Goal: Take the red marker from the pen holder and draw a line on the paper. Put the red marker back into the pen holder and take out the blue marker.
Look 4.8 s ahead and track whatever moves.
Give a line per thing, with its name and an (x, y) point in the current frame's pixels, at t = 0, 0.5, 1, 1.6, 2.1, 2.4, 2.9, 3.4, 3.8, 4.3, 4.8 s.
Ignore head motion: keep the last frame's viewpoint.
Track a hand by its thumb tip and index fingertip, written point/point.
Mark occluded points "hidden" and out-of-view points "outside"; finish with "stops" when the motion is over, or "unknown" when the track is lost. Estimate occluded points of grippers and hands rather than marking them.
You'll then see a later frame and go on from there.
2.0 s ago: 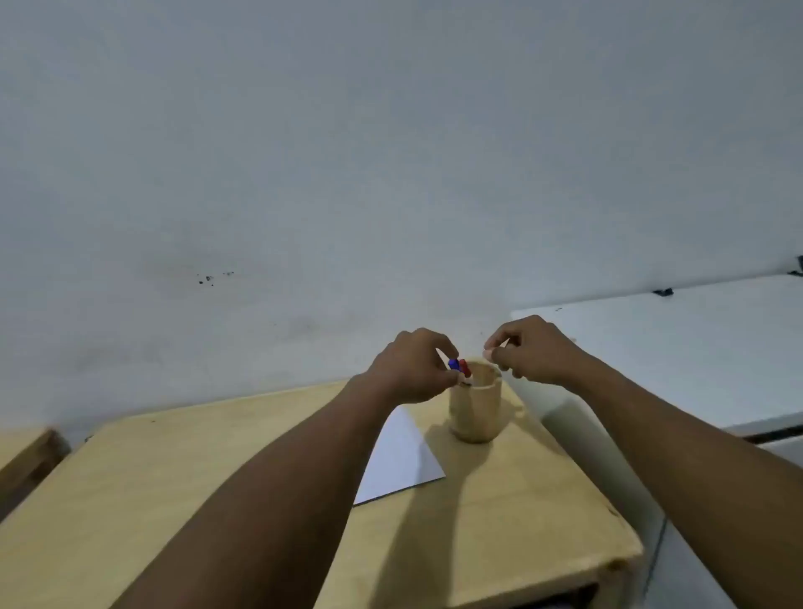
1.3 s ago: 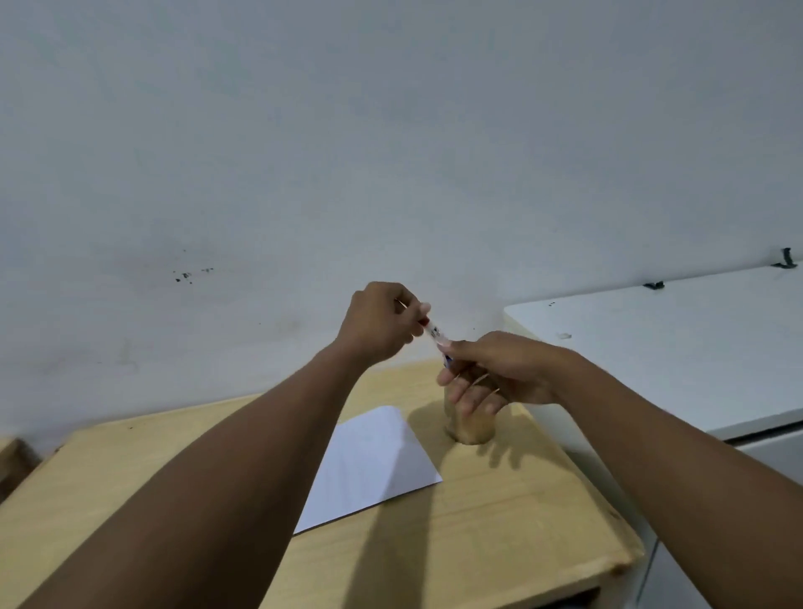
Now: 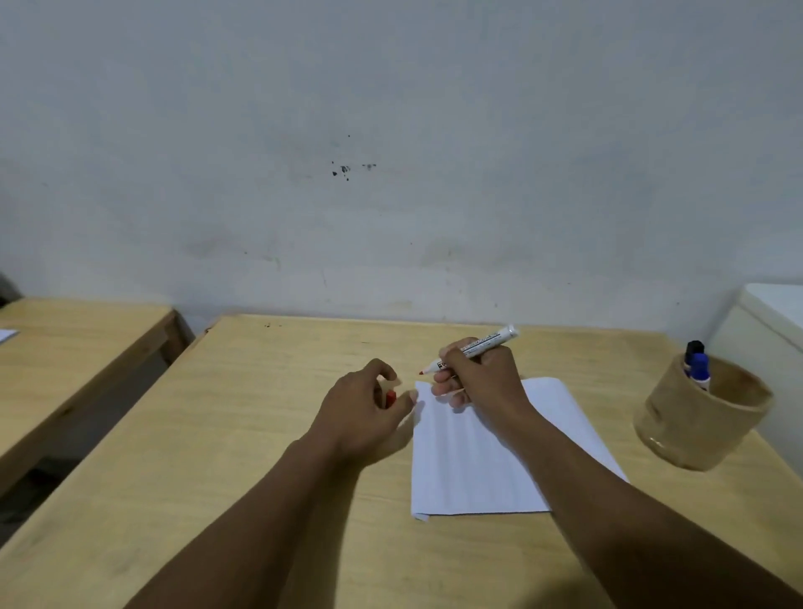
red marker: (469, 350) (465, 366) (459, 368) (497, 337) (567, 286) (627, 297) (688, 298) (751, 387) (754, 386) (739, 367) (739, 367)
blue marker: (700, 375) (700, 375) (700, 375) (700, 375) (700, 375) (700, 375) (700, 375) (700, 375) (718, 380) (654, 283) (508, 287)
red marker cap: (390, 398) (391, 398) (391, 399) (385, 381) (475, 290) (548, 296) (635, 267) (760, 367) (760, 373) (751, 350) (751, 350)
blue marker cap: (699, 367) (699, 367) (699, 367) (699, 367) (699, 367) (699, 367) (699, 367) (699, 367) (718, 369) (635, 263) (437, 290)
left hand: (415, 399)/(398, 386) (426, 418)/(401, 380) (426, 417)/(401, 382) (396, 389)/(393, 394) (475, 282)/(479, 294) (553, 286)/(547, 302) (642, 251)/(628, 268) (731, 370)/(710, 342) (707, 363)/(708, 359) (625, 248)/(606, 254) (421, 284)/(428, 295)
right hand: (444, 354)/(441, 360) (430, 374)/(434, 378) (423, 378)/(429, 379) (468, 336)/(464, 347) (526, 275)/(526, 289) (572, 278)/(567, 294) outside/(758, 324) outside/(784, 372) (799, 343)/(778, 377) (668, 274)/(599, 315) (508, 268)/(491, 284)

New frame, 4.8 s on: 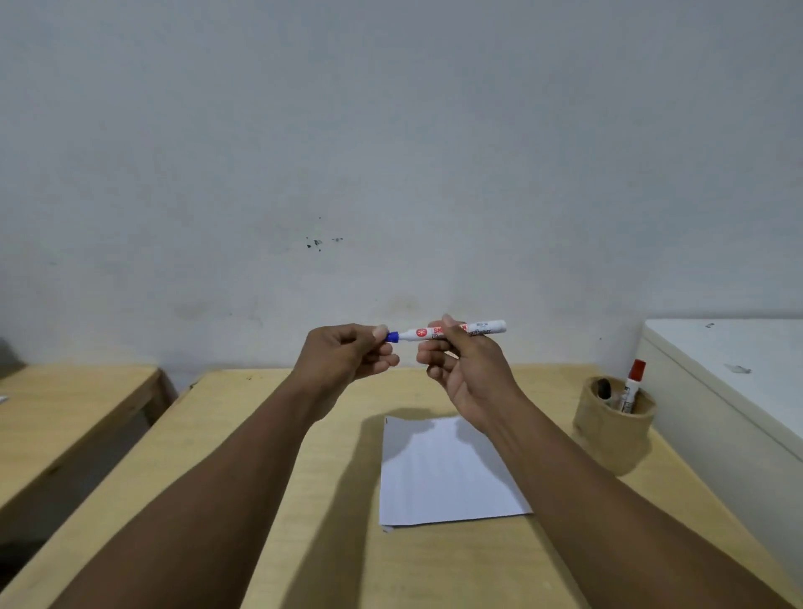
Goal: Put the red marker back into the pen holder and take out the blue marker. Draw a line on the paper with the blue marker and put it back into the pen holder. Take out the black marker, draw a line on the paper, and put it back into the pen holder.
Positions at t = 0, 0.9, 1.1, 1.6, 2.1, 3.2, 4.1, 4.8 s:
blue marker: (445, 331) (434, 394) (429, 400) (426, 402) (467, 359) (588, 337) (603, 374) (618, 397)
black marker: (605, 390) (605, 390) (605, 390) (605, 390) (605, 390) (605, 390) (605, 390) (594, 355)
blue marker cap: (391, 337) (358, 443) (359, 444) (360, 444) (353, 427) (531, 341) (590, 343) (618, 395)
black marker cap: (604, 388) (604, 388) (604, 388) (604, 388) (604, 388) (604, 388) (604, 388) (586, 341)
left hand: (378, 333)/(385, 341) (394, 438)/(368, 413) (394, 442)/(368, 413) (394, 442)/(368, 413) (354, 430)/(356, 425) (528, 344)/(530, 340) (599, 351)/(599, 342) (644, 409)/(632, 397)
right hand: (444, 317)/(431, 330) (403, 403)/(405, 408) (399, 407)/(402, 411) (394, 416)/(398, 419) (437, 362)/(433, 369) (549, 327)/(550, 339) (660, 358)/(656, 385) (652, 372)/(649, 397)

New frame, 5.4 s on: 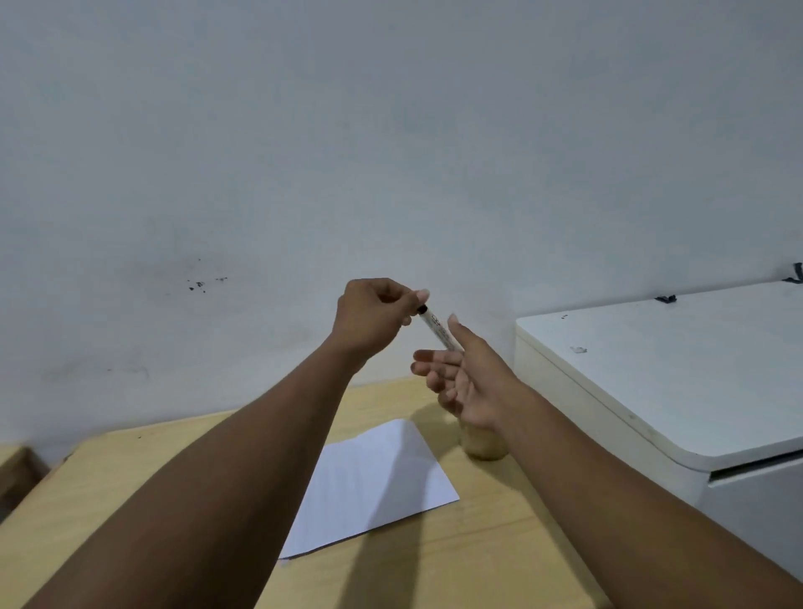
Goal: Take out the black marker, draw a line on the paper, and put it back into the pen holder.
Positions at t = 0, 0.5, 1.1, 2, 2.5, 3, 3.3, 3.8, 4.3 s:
black marker: (438, 329) (367, 346) (341, 407) (328, 425) (352, 387) (403, 343) (441, 337) (450, 336) (461, 373)
black marker cap: (422, 309) (260, 360) (259, 410) (258, 477) (293, 419) (331, 358) (390, 346) (411, 332) (443, 351)
left hand: (426, 290)/(418, 306) (253, 351)/(260, 374) (256, 477)/(258, 483) (289, 472)/(264, 460) (264, 467)/(259, 472) (328, 346)/(328, 356) (388, 333)/(389, 346) (413, 321)/(405, 335) (453, 345)/(438, 347)
right hand: (444, 318)/(414, 361) (356, 337)/(349, 347) (311, 422)/(309, 426) (295, 446)/(304, 448) (320, 396)/(324, 399) (382, 339)/(376, 347) (417, 333)/(412, 344) (481, 307)/(478, 336) (507, 342)/(502, 350)

